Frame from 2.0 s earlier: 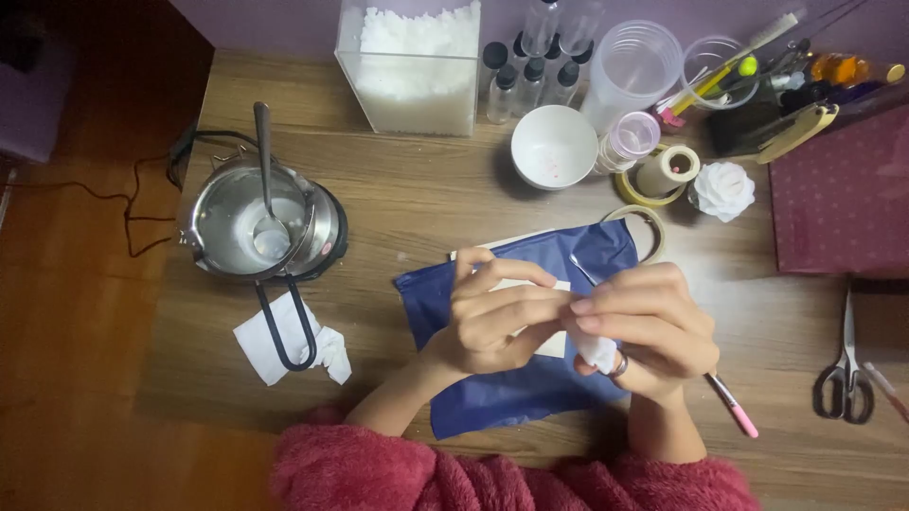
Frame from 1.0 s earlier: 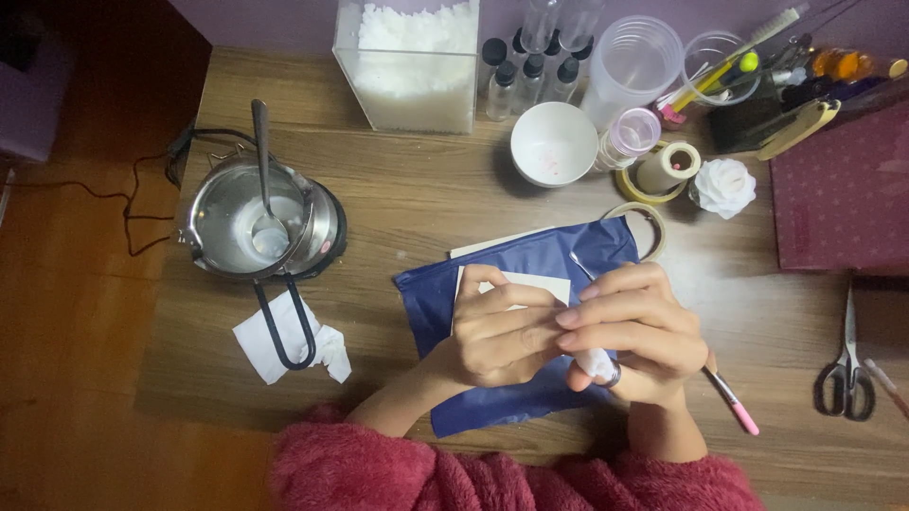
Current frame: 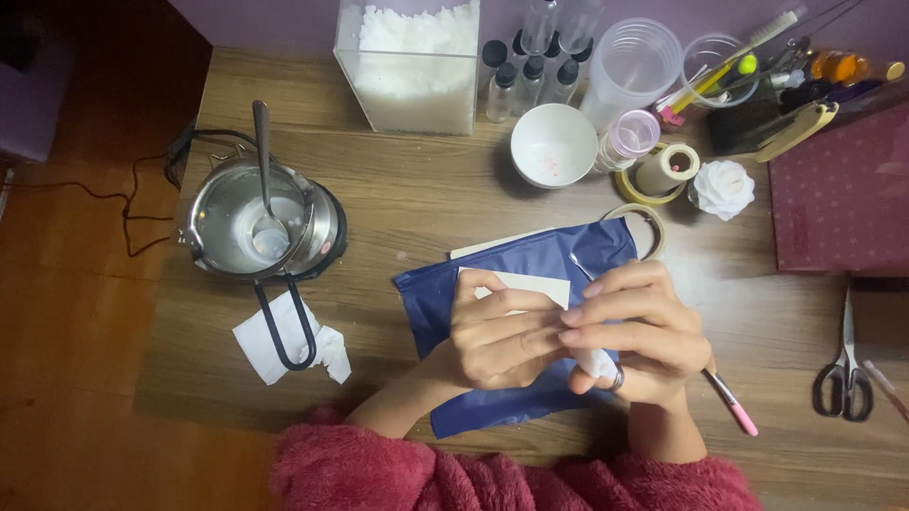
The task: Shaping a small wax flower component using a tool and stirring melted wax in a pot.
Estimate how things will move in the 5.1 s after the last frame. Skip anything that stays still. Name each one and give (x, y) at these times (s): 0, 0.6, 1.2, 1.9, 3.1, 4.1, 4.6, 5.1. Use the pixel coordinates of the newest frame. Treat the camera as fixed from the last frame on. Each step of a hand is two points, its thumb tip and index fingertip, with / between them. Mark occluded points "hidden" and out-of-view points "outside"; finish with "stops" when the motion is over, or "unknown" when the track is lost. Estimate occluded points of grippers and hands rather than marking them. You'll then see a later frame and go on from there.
small white wax flower bud on a stem: (594, 362) (590, 352) (579, 349) (577, 338) (578, 348) (572, 321) (573, 326) (576, 346)
left hand: (577, 337)/(583, 332) (581, 335)/(584, 325) (575, 334)/(586, 319) (558, 337)/(573, 312) (571, 343)/(574, 324) (558, 320)/(567, 297) (559, 328)/(567, 302) (557, 337)/(575, 321)
right hand: (570, 387)/(562, 340) (578, 388)/(572, 323) (608, 414)/(599, 313) (593, 363)/(603, 345) (608, 367)/(603, 359) (590, 319)/(587, 307) (606, 336)/(589, 306) (595, 351)/(579, 323)

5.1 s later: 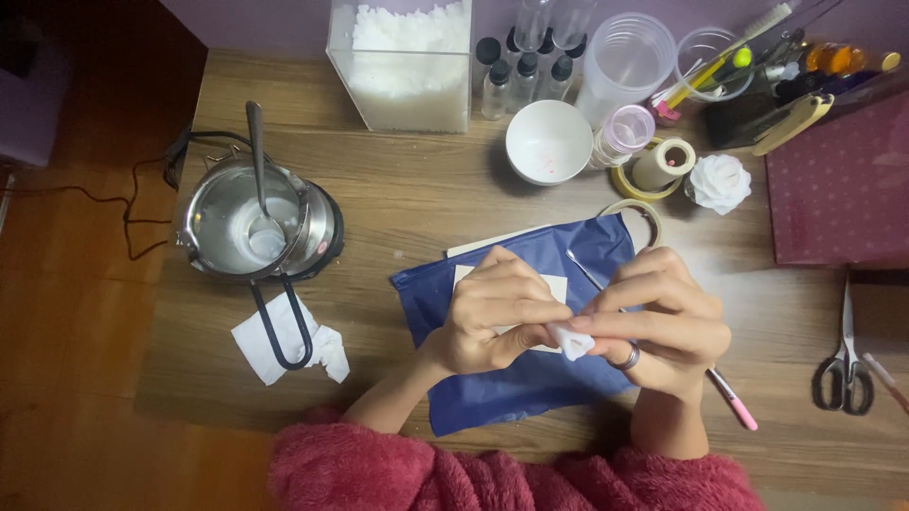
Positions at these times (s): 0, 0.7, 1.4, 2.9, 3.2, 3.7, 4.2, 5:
small white wax flower bud on a stem: (572, 342) (571, 343) (571, 350) (539, 369) (294, 333) (185, 263) (214, 280) (439, 309)
steel melting pot with black handle: (246, 220) (246, 220) (246, 220) (246, 220) (246, 220) (246, 220) (246, 220) (488, 291)
long metal spoon: (259, 179) (259, 179) (259, 179) (259, 179) (259, 179) (238, 185) (213, 200) (493, 255)
left hand: (552, 333)/(571, 317) (565, 344)/(579, 331) (562, 351)/(568, 348) (477, 386)/(492, 361) (275, 383)/(286, 394) (145, 316)/(177, 309) (183, 335)/(210, 328) (378, 307)/(389, 315)
right hand: (591, 347)/(575, 318) (588, 345)/(587, 351) (568, 387)/(558, 330) (544, 211)/(529, 225) (346, 137)/(340, 138) (236, 158)/(260, 158) (323, 293)/(314, 305) (510, 395)/(494, 372)

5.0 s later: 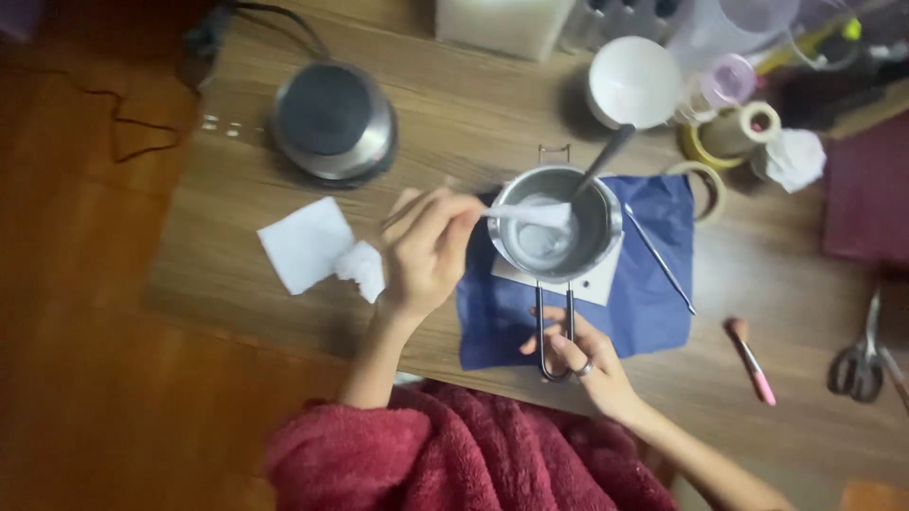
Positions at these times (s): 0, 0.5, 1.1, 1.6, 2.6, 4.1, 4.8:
small white wax flower bud on a stem: (544, 214) (595, 212) (578, 205) (567, 200) (579, 238) (581, 233) (575, 228)
steel melting pot with black handle: (554, 224) (582, 255) stops
long metal spoon: (589, 176) (626, 220) (658, 246) (651, 235) (707, 225) (704, 244) (689, 249)
left hand: (477, 203)/(484, 215) (547, 204)/(544, 214) (525, 203)/(519, 214) (520, 202)/(516, 213) (564, 234)/(550, 242) (545, 218)/(537, 228) (544, 214)/(539, 225)
right hand: (554, 335)/(536, 312) (623, 351)/(590, 361) (686, 264)/(669, 264) (689, 239)/(674, 243) (770, 228)/(753, 236) (725, 260)/(697, 264) (721, 244)/(700, 248)

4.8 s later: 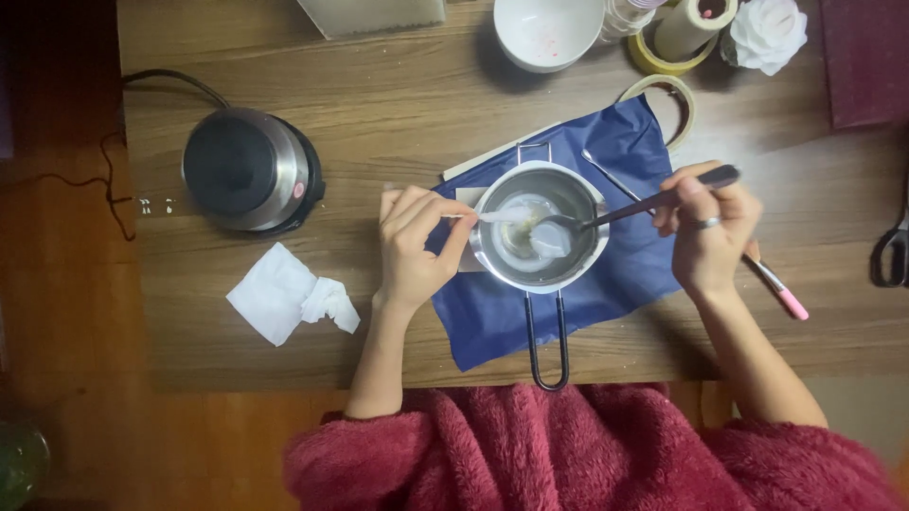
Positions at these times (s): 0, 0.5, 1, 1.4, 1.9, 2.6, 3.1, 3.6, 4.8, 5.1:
long metal spoon: (632, 209) (637, 199) (629, 222) (600, 262) (592, 281) (596, 212) (638, 205) (637, 221) (619, 207) (616, 204)
left hand: (470, 211)/(467, 225) (496, 220)/(491, 236) (490, 217)/(485, 233) (489, 218)/(486, 232) (486, 217)/(480, 234) (478, 217)/(477, 225) (475, 212)/(481, 223) (491, 217)/(494, 230) (479, 212)/(485, 220) (479, 211)/(487, 218)
right hand: (685, 178)/(666, 186) (699, 176)/(671, 183) (685, 213)/(661, 211) (657, 283)/(632, 280) (631, 311)/(613, 303) (632, 196)/(614, 199) (697, 175)/(674, 185) (696, 207)/(668, 210) (648, 292)/(626, 301) (665, 190)/(646, 195)

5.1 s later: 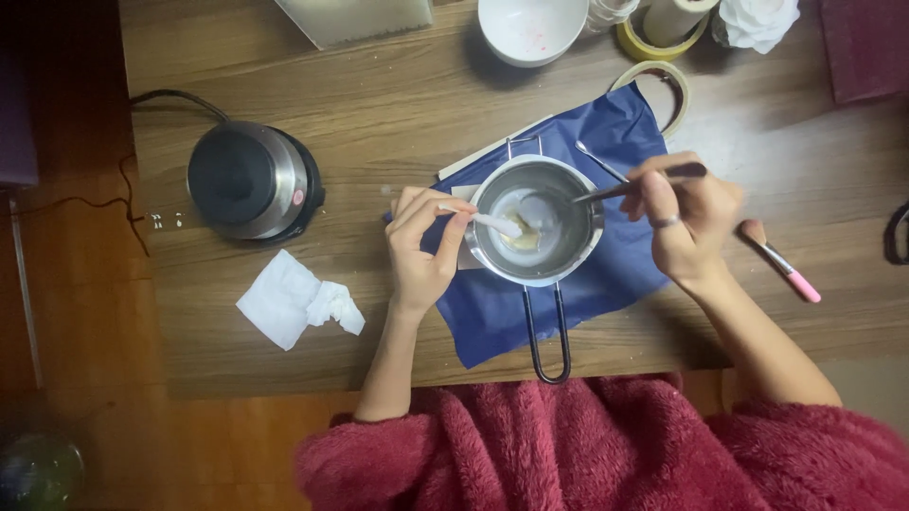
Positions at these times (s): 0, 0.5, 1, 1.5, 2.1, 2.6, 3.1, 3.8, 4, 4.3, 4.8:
long metal spoon: (604, 193) (582, 198) (632, 182) (609, 211) (587, 252) (594, 196) (596, 199) (614, 207) (607, 214) (596, 235) (605, 206)
right hand: (651, 176)/(634, 182) (615, 165)/(598, 178) (692, 150)/(669, 160) (658, 194)/(633, 196) (628, 270)/(604, 263) (625, 178)/(617, 192) (638, 164)/(621, 177) (664, 189)/(641, 193) (653, 198)/(631, 200) (645, 238)/(617, 240) (673, 257)/(642, 252)

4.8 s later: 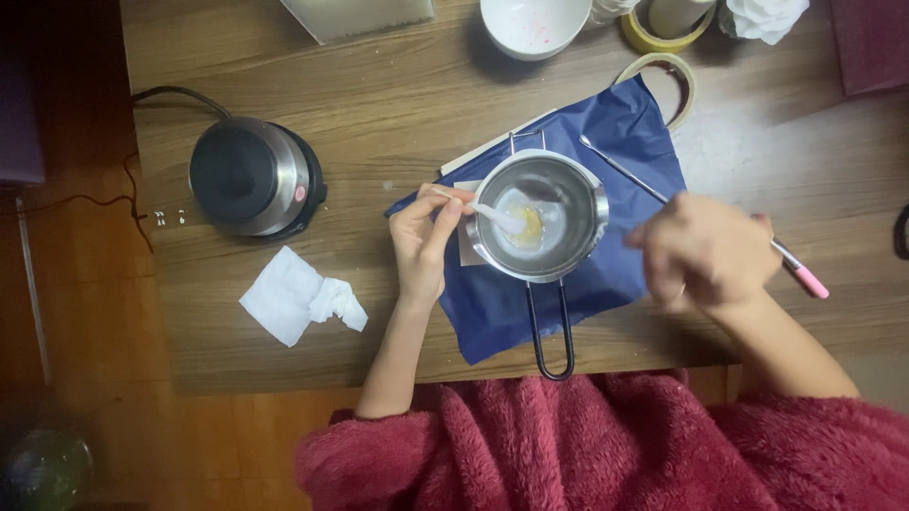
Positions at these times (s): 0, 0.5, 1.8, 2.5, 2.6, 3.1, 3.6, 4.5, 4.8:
small white wax flower bud on a stem: (503, 219) (509, 215) (476, 202) (532, 225) (525, 240) (526, 334) (432, 194) (272, 326) (260, 329)
steel melting pot with black handle: (538, 216) (538, 216) (538, 216) (538, 216) (538, 216) (538, 216) (543, 215) (206, 168) (194, 179)
long metal spoon: (605, 202) (611, 184) (622, 197) (622, 197) (622, 197) (622, 197) (562, 219) (176, 144) (178, 147)
left hand: (457, 199)/(473, 210) (444, 200)/(461, 209) (446, 225)/(443, 219) (503, 252)/(531, 236) (512, 260)/(527, 242) (490, 322)/(500, 320) (428, 223)/(423, 209) (269, 332)/(295, 336) (261, 329)/(283, 339)
right hand: (676, 253)/(645, 248) (652, 158)/(631, 165) (630, 207)/(628, 204) (510, 268)/(520, 255) (503, 274)/(510, 260) (617, 282)/(640, 318) (547, 323)/(530, 283) (275, 268)/(259, 238) (265, 265)/(252, 234)

